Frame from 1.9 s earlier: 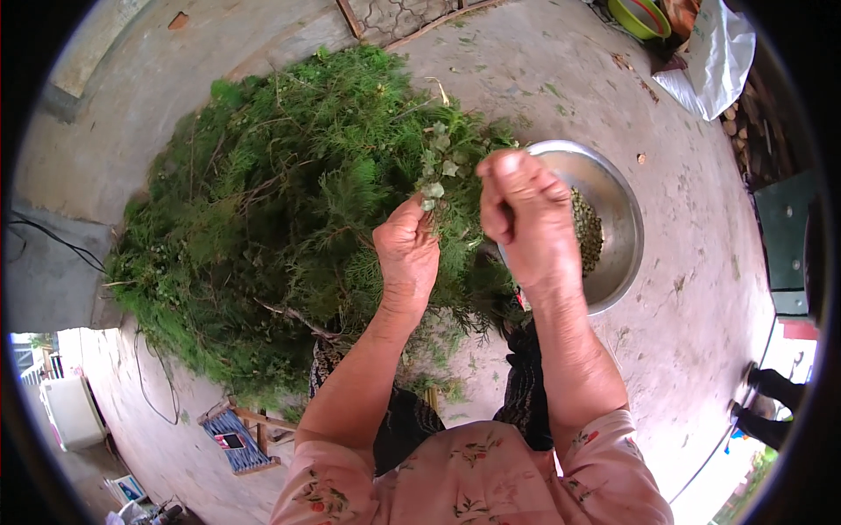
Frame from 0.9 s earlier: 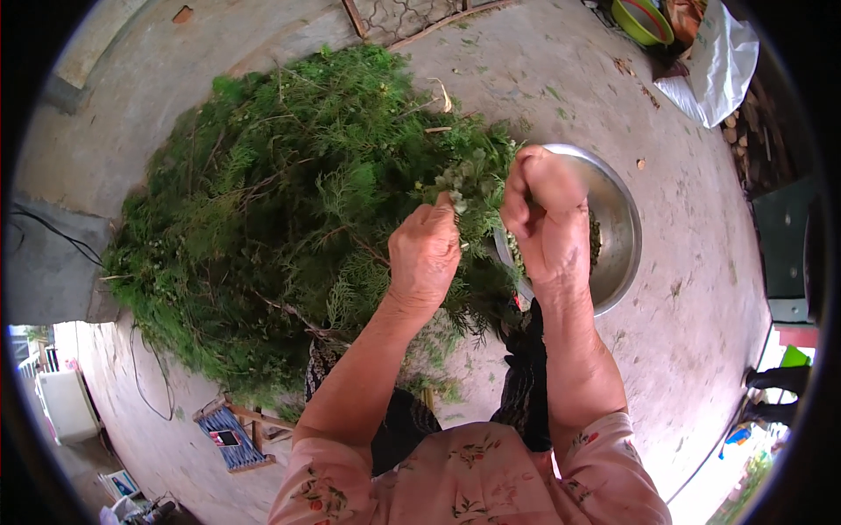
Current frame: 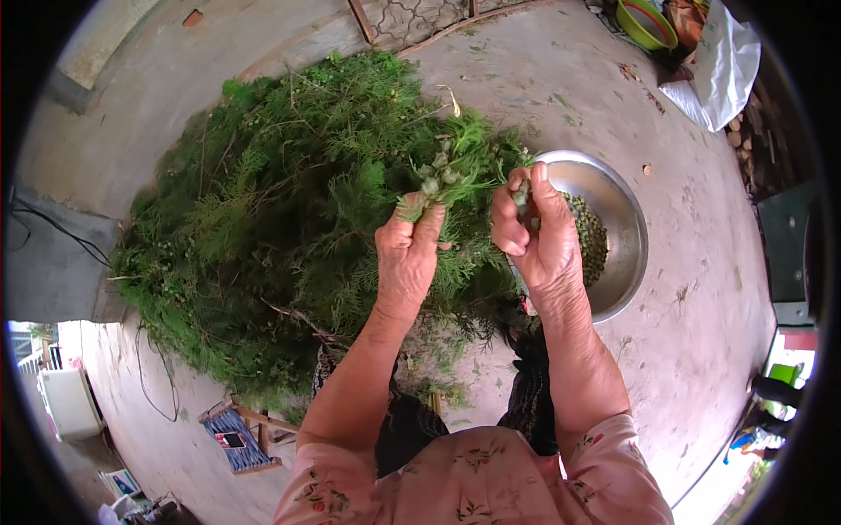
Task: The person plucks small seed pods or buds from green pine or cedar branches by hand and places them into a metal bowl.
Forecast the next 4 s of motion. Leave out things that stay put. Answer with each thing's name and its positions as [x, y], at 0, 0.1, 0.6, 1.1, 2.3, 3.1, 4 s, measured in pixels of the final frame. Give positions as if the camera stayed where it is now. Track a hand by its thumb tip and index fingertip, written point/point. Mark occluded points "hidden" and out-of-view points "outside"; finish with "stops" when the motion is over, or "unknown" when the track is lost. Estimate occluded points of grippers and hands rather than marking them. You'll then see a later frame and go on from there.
green cedar branch with seed pods: [453, 203] [452, 203] [433, 202] [430, 199] [420, 211] [427, 210] [419, 212]
left hand: [437, 209]/[440, 199] [433, 210]/[437, 201] [408, 205]/[422, 211] [417, 217]/[433, 214] [405, 214]/[434, 220] [415, 216]/[451, 214] [408, 217]/[427, 217]
right hand: [538, 167]/[510, 184] [537, 164]/[513, 178] [463, 189]/[455, 190] [435, 206]/[459, 181] [484, 179]/[463, 179] [486, 180]/[467, 199] [470, 202]/[456, 200]

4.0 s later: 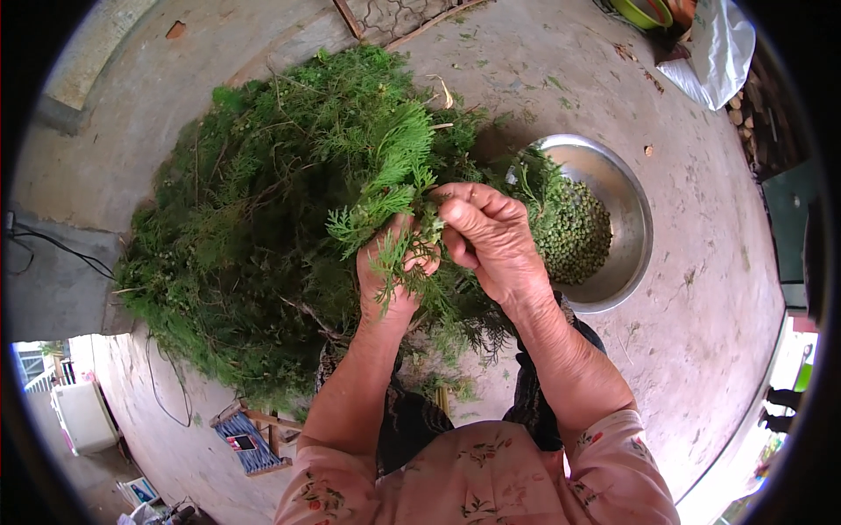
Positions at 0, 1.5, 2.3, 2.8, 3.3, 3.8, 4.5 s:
left hand: [395, 216]/[415, 213] [397, 208]/[421, 223] [403, 218]/[417, 214] [398, 212]/[420, 216] [401, 209]/[419, 212] [392, 202]/[409, 200] [395, 210]/[402, 202]
right hand: [455, 197]/[441, 195] [445, 197]/[434, 216] [444, 202]/[443, 211] [439, 197]/[439, 211] [474, 179]/[458, 192] [433, 211]/[432, 201] [415, 235]/[416, 206]

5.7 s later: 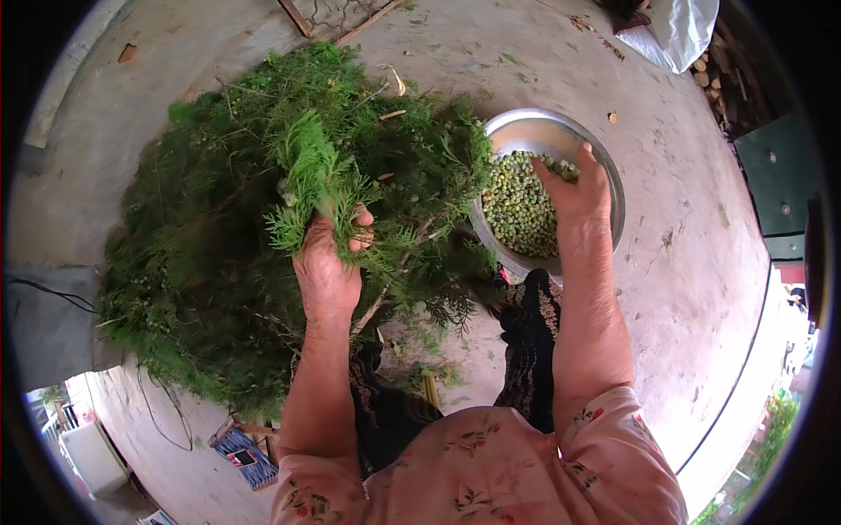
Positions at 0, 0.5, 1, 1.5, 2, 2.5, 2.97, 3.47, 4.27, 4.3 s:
green cedar branch with seed pods: [339, 203] [349, 199] [363, 186] [381, 191] [398, 184] [390, 207] [395, 208] [384, 211] [368, 216] [368, 215]
left hand: [329, 215]/[343, 195] [345, 214]/[342, 196] [360, 205]/[384, 199] [377, 207]/[380, 198] [378, 200]/[391, 191] [379, 212]/[376, 204] [384, 219]/[388, 210] [372, 214]/[392, 205] [366, 219]/[367, 211] [365, 219]/[367, 210]
right hand: [577, 145]/[565, 150] [581, 132]/[570, 124] [388, 210]/[387, 194] [387, 207]/[410, 202] [391, 209]/[395, 221] [407, 211]/[407, 203] [421, 196]/[415, 191] [417, 197]/[415, 194] [364, 231]/[380, 204] [369, 228]/[382, 202]

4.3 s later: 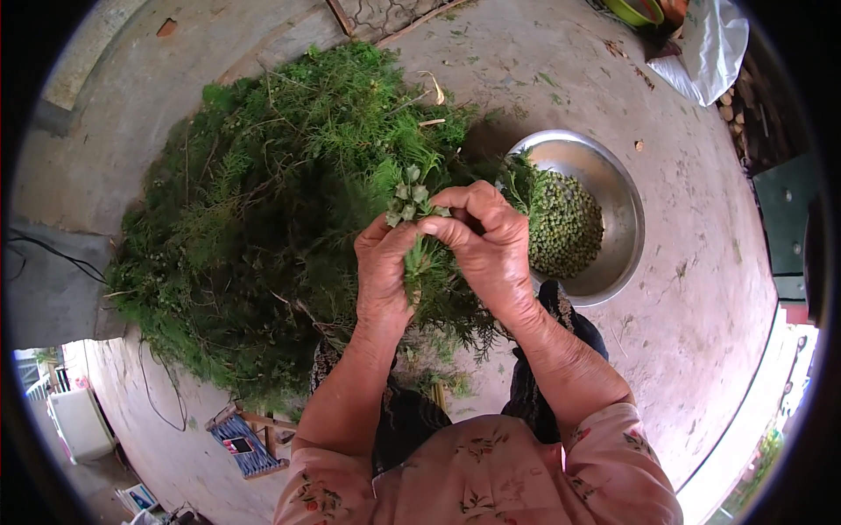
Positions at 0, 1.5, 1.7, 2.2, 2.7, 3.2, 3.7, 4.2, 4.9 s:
handful of green seed pods: hidden hidden hidden hidden hidden hidden hidden [507, 192] [488, 218]
left hand: [414, 220]/[417, 211] [426, 216]/[425, 205] [428, 217]/[426, 206] [432, 214]/[428, 209] [417, 204]/[417, 202] [381, 199]/[402, 195] [378, 197]/[408, 206] [414, 206]/[416, 200] [431, 217]/[424, 202]
right hand: [422, 228]/[438, 205] [430, 208]/[449, 202] [426, 210]/[451, 201] [452, 193]/[447, 201] [481, 177]/[470, 188] [456, 191]/[446, 206] [441, 211]/[433, 231] [517, 149]/[492, 168] [483, 170]/[471, 186]

